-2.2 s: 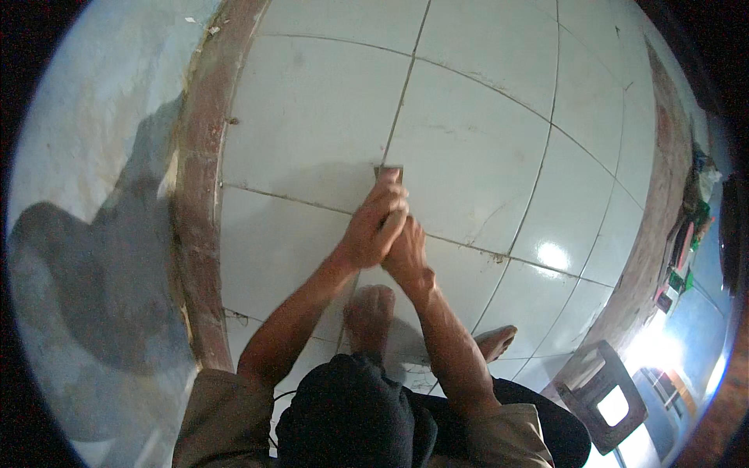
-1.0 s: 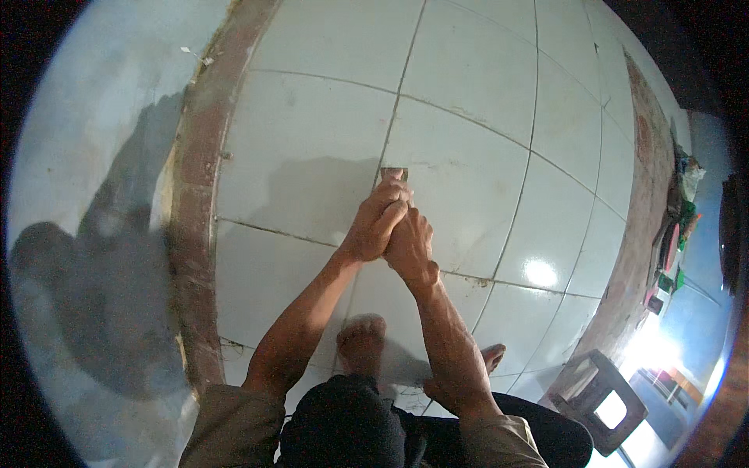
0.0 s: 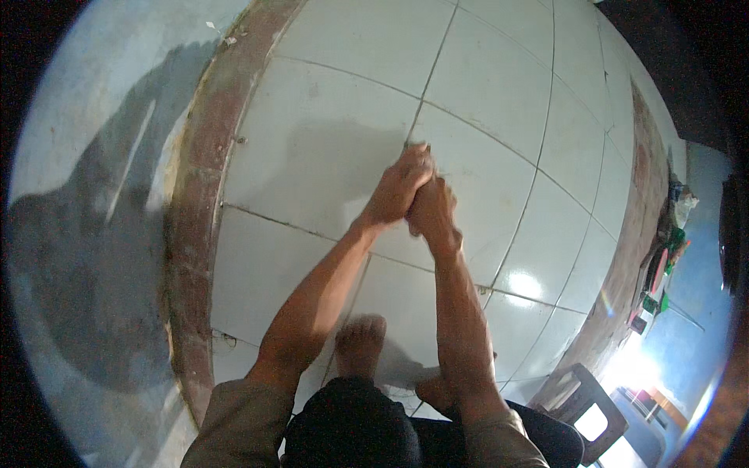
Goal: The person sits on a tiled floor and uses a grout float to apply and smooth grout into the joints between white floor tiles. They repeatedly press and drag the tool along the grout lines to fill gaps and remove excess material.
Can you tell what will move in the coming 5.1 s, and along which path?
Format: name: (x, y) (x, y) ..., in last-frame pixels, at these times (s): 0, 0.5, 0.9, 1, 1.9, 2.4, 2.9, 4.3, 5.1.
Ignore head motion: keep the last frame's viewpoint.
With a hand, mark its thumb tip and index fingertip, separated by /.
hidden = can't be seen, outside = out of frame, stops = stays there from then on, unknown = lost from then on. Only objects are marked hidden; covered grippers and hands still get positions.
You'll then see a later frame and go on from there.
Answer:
metal putty knife scraper: (417, 156) (418, 243) (430, 259) (420, 267) (435, 179) (421, 180) (411, 176) (424, 178) (421, 228)
left hand: (427, 171)/(434, 160) (426, 277)/(432, 262) (425, 238)/(420, 227) (421, 242)/(415, 244) (413, 231)/(431, 194) (406, 253)/(414, 191) (405, 242)/(406, 179) (414, 237)/(424, 180) (408, 292)/(417, 231)
right hand: (406, 196)/(415, 186) (400, 280)/(409, 259) (416, 279)/(437, 245) (416, 283)/(432, 251) (429, 198)/(441, 168) (411, 200)/(426, 173) (401, 201)/(421, 163) (405, 203)/(424, 168) (404, 244)/(429, 209)

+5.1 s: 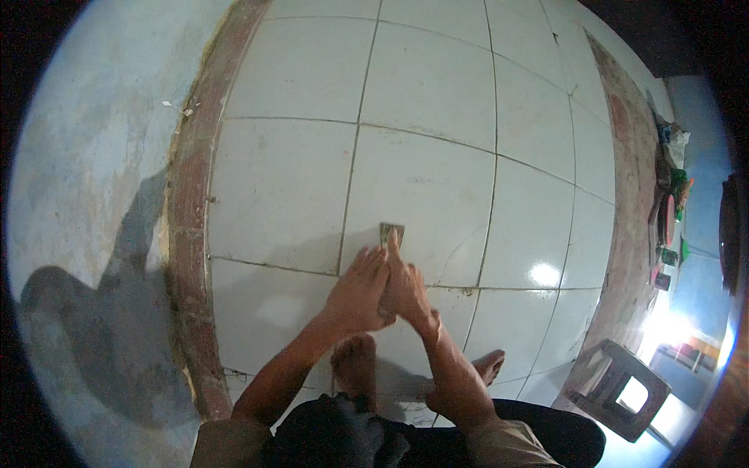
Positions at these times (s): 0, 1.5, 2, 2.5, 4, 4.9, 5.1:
metal putty knife scraper: (391, 243) (414, 155) (422, 212) (417, 254) (344, 291) (338, 273) (333, 290)
left hand: (391, 307)/(385, 248) (421, 223)/(414, 169) (423, 279)/(420, 225) (420, 316)/(421, 264) (368, 351)/(342, 312) (348, 336)/(325, 294) (346, 339)/(324, 299)
right hand: (380, 262)/(397, 223) (394, 177)/(405, 153) (406, 231)/(422, 198) (402, 277)/(425, 238) (348, 324)/(350, 294) (327, 306)/(337, 270) (326, 309)/(336, 276)

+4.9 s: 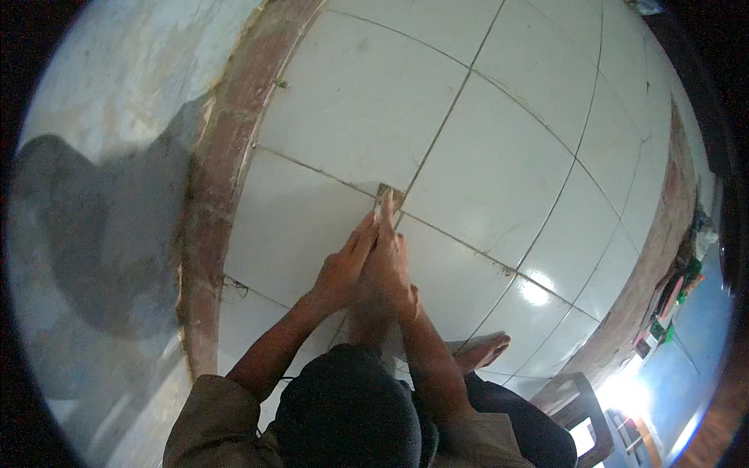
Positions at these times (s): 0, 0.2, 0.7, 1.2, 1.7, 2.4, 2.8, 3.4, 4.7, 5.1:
metal putty knife scraper: (387, 205) (377, 220) (387, 197) (391, 186) (380, 212) (398, 176) (403, 166) (391, 188) (404, 168) (402, 164)
left hand: (377, 274)/(368, 222) (373, 277)/(366, 227) (380, 261)/(374, 209) (384, 254)/(380, 200) (379, 266)/(371, 215) (385, 238)/(385, 193) (391, 232)/(391, 188) (387, 246)/(388, 194) (396, 224)/(397, 179) (394, 219)/(397, 175)
right hand: (363, 235)/(386, 201) (362, 238)/(383, 207) (365, 214)/(390, 185) (363, 213)/(392, 175) (365, 234)/(390, 194) (376, 202)/(400, 164) (381, 197)/(403, 159) (381, 207)/(398, 171) (387, 189)/(410, 148) (387, 186)/(411, 143)

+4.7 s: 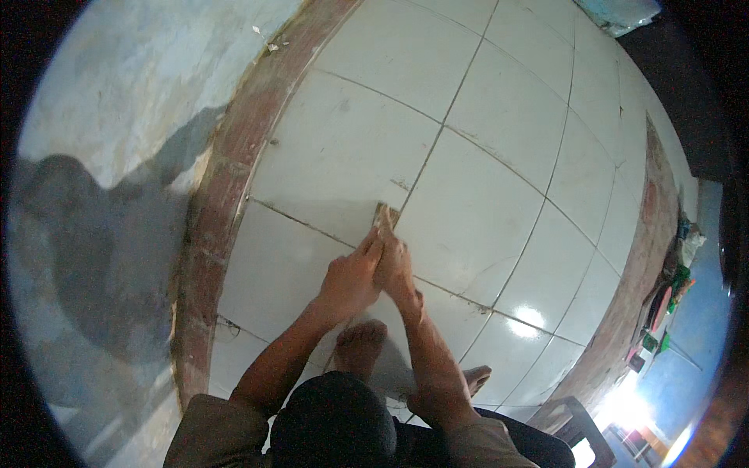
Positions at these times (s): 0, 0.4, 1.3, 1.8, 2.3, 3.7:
metal putty knife scraper: (384, 222) (383, 219) (392, 195) (370, 253) (364, 254) (373, 212)
left hand: (377, 275)/(377, 233) (375, 270)/(377, 230) (385, 244)/(391, 204) (374, 308)/(365, 271) (368, 308)/(360, 269) (373, 259)/(370, 226)
right hand: (369, 242)/(390, 204) (369, 239)/(391, 199) (379, 212)/(398, 178) (362, 278)/(373, 238) (352, 278)/(368, 235) (361, 230)/(379, 188)

